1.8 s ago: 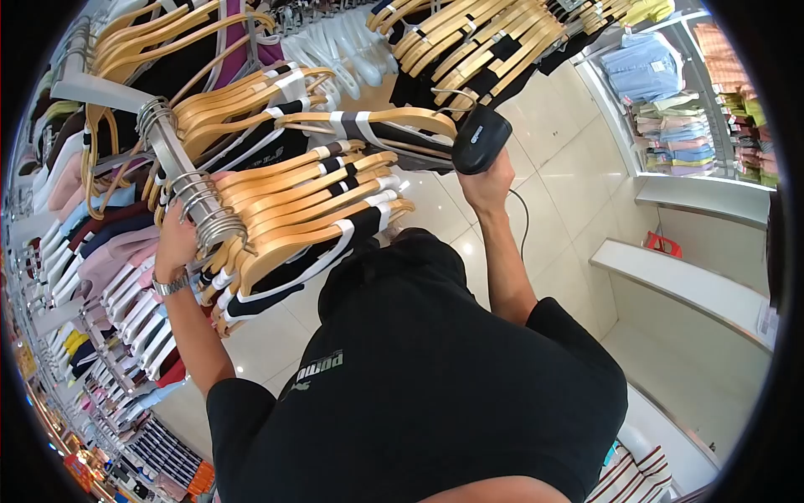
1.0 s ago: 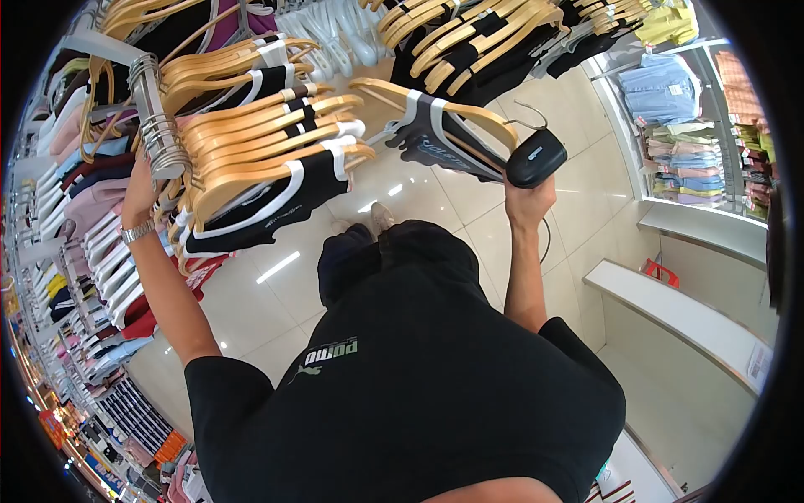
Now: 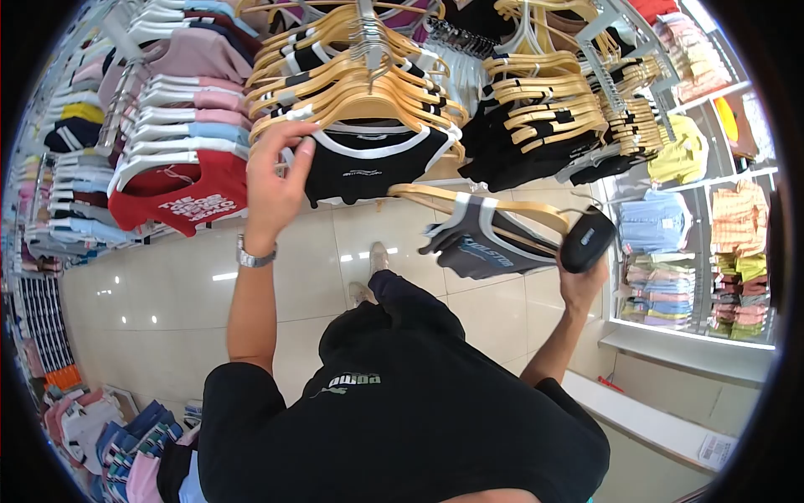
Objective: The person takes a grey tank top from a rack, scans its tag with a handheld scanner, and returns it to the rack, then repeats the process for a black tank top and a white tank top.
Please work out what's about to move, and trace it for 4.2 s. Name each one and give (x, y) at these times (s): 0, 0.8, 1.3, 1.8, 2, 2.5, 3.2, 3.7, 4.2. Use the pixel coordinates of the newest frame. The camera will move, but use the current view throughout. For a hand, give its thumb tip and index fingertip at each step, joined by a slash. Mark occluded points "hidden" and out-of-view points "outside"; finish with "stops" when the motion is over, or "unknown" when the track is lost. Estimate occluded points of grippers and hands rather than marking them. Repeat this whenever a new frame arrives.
grey tank top on wooden hanger: (487, 239) (367, 180) (364, 189) (364, 192) (367, 197) (368, 221) (367, 218) (383, 199) (364, 197)
black handheld barcode scanner: (587, 239) (441, 107) (435, 112) (443, 128) (495, 167) (484, 184) (454, 160) (464, 160) (468, 154)
left hand: (311, 146)/(314, 131) (288, 170)/(285, 168) (260, 221)/(288, 173) (362, 206)/(345, 190) (356, 213)/(343, 200) (336, 231)/(348, 223) (330, 223)/(332, 217) (300, 152)/(283, 130) (273, 148)/(268, 137)
right hand: (560, 249)/(581, 234) (435, 144)/(446, 111) (429, 147)/(438, 120) (430, 156)/(439, 134) (466, 185)/(478, 168) (462, 207)/(465, 187) (455, 193)/(442, 179) (469, 190)/(453, 175) (472, 186)/(456, 166)

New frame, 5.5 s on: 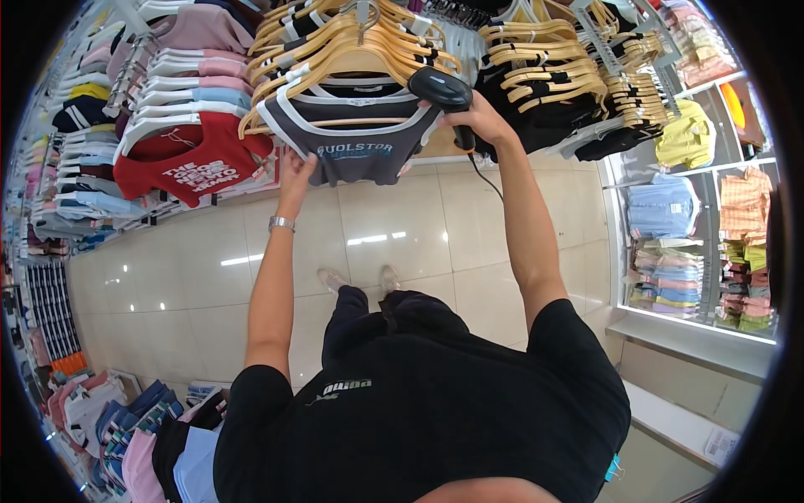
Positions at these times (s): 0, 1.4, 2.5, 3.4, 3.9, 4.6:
grey tank top on wooden hanger: (354, 141) (390, 194) (389, 210) (389, 203) (390, 207) (394, 210)
black handheld barcode scanner: (441, 91) (457, 220) (501, 205) (461, 248) (485, 232) (494, 228)
left hand: (308, 153)/(300, 145) (374, 232)/(394, 221) (299, 254)/(308, 241) (361, 273)/(367, 270) (332, 282)/(338, 276) (313, 276)/(321, 273)
right hand: (443, 120)/(428, 101) (455, 243)/(437, 220) (493, 228)/(484, 210) (462, 278)/(450, 259) (479, 260)/(475, 251) (493, 254)/(486, 245)

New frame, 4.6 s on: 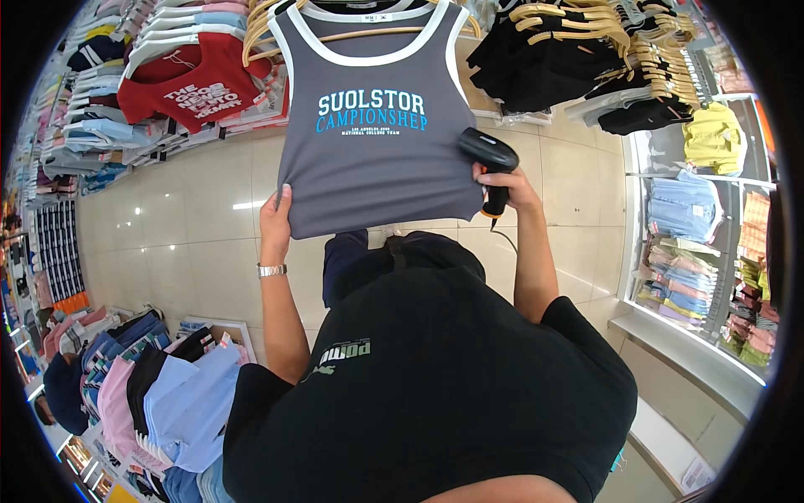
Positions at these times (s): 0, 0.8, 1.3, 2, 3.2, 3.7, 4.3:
grey tank top on wooden hanger: (374, 119) (375, 117) (390, 91) (387, 85) (355, 105) (327, 162) (329, 140)
black handheld barcode scanner: (487, 151) (465, 162) (447, 157) (442, 149) (440, 216) (455, 173) (469, 77)
left hand: (283, 184)/(296, 186) (317, 201)/(322, 196) (363, 95)/(359, 93) outside (388, 99)/(347, 78) (322, 173)/(305, 145) (279, 77)/(281, 82)
right hand: (484, 180)/(477, 170) (465, 194)/(450, 168) (450, 187)/(437, 164) (448, 180)/(436, 166) (450, 245)/(442, 219) (453, 203)/(450, 187) (452, 107)/(444, 81)

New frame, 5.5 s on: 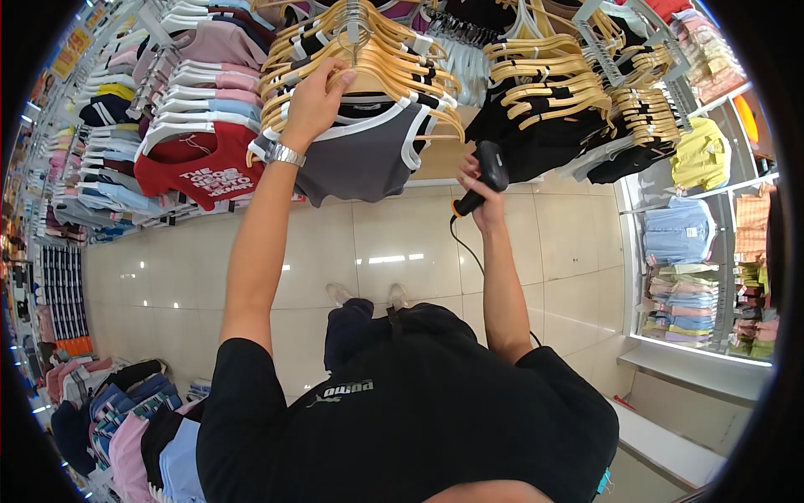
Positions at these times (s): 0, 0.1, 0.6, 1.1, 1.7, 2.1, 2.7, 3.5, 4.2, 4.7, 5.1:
grey tank top on wooden hanger: (358, 151) (359, 154) (353, 153) (347, 150) (347, 165) (352, 173) (370, 203) (374, 220) (375, 221) (380, 228) (376, 228)
black handheld barcode scanner: (490, 166) (468, 176) (414, 160) (409, 154) (392, 160) (407, 191) (444, 244) (484, 222) (441, 265) (463, 253) (479, 242)
left hand: (352, 73)/(342, 71) (352, 73)/(339, 69) (292, 145)/(282, 142) (319, 170)/(297, 153) (351, 187)/(339, 178) (346, 214)/(342, 199) (337, 266)/(342, 265) (285, 264)/(290, 262) (352, 286)/(358, 283) (349, 306)/(344, 284) (315, 292)/(312, 280)
right hand: (468, 182)/(469, 163) (448, 199)/(453, 172) (408, 188)/(416, 147) (398, 179)/(405, 153) (384, 185)/(386, 168) (404, 223)/(394, 196) (444, 277)/(429, 246) (475, 248)/(476, 237) (443, 297)/(429, 276) (461, 286)/(451, 264) (472, 272)/(469, 255)

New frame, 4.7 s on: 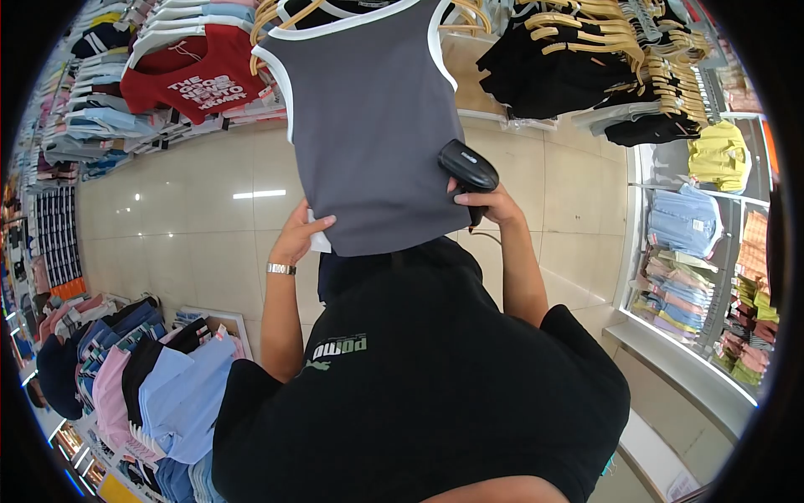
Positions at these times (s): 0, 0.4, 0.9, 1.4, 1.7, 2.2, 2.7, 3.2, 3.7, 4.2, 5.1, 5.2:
grey tank top on wooden hanger: (374, 126) (369, 124) (373, 121) (371, 119) (373, 113) (374, 115) (371, 115) (360, 109) (353, 94) (352, 86) stops
black handheld barcode scanner: (467, 166) (486, 156) (499, 152) (455, 166) (451, 167) (447, 162) (439, 164) (430, 179) (417, 187) (390, 209) (384, 216) (384, 215)
left hand: (332, 215)/(329, 192) (296, 197)/(293, 184) (293, 196)/(292, 184) (299, 191)/(318, 182) (305, 194)/(329, 185) (311, 196)/(343, 191) (353, 189)/(355, 191) (333, 159)/(340, 177) (330, 150)/(340, 166) (335, 146)/(343, 162) (339, 150)/(348, 167) (339, 150)/(348, 167)
right hand: (461, 203)/(452, 177) (475, 189)/(473, 170) (491, 183)/(487, 164) (447, 199)/(442, 176) (441, 199)/(438, 179) (439, 192)/(447, 182) (431, 195)/(440, 181) (427, 208)/(435, 190) (412, 218)/(419, 210) (389, 240)/(397, 233) (384, 245)/(393, 236) (385, 245)/(394, 236)

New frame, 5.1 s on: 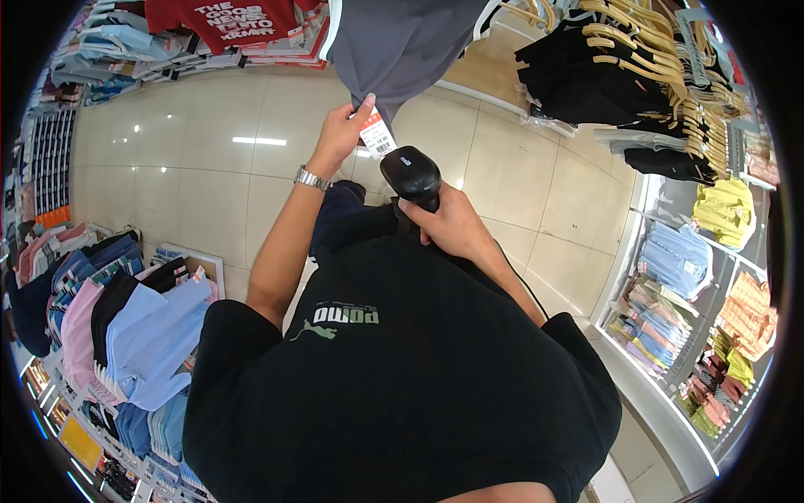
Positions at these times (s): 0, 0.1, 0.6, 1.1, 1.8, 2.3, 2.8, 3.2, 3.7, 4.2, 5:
grey tank top on wooden hanger: (402, 38) (403, 37) (404, 24) (410, 18) outside outside (474, 55) (546, 97) (593, 94) (585, 62) outside
black handheld barcode scanner: (410, 175) (410, 174) (418, 155) (445, 94) (445, 46) (511, 32) (576, 46) (640, 106) (701, 124) (668, 64) outside
left hand: (372, 98)/(376, 119) (372, 98)/(376, 119) (372, 104)/(373, 120) (344, 63)/(329, 50) outside outside (468, 71)/(461, 68) outside outside outside outside
right hand: (405, 205)/(413, 198) (405, 206)/(414, 199) (410, 186)/(420, 174) (420, 117)/(435, 115) (409, 62)/(425, 65) (465, 30)/(478, 27) (519, 27)/(547, 29) (590, 88)/(610, 83) (666, 111)/(678, 100) (653, 61)/(661, 57) outside

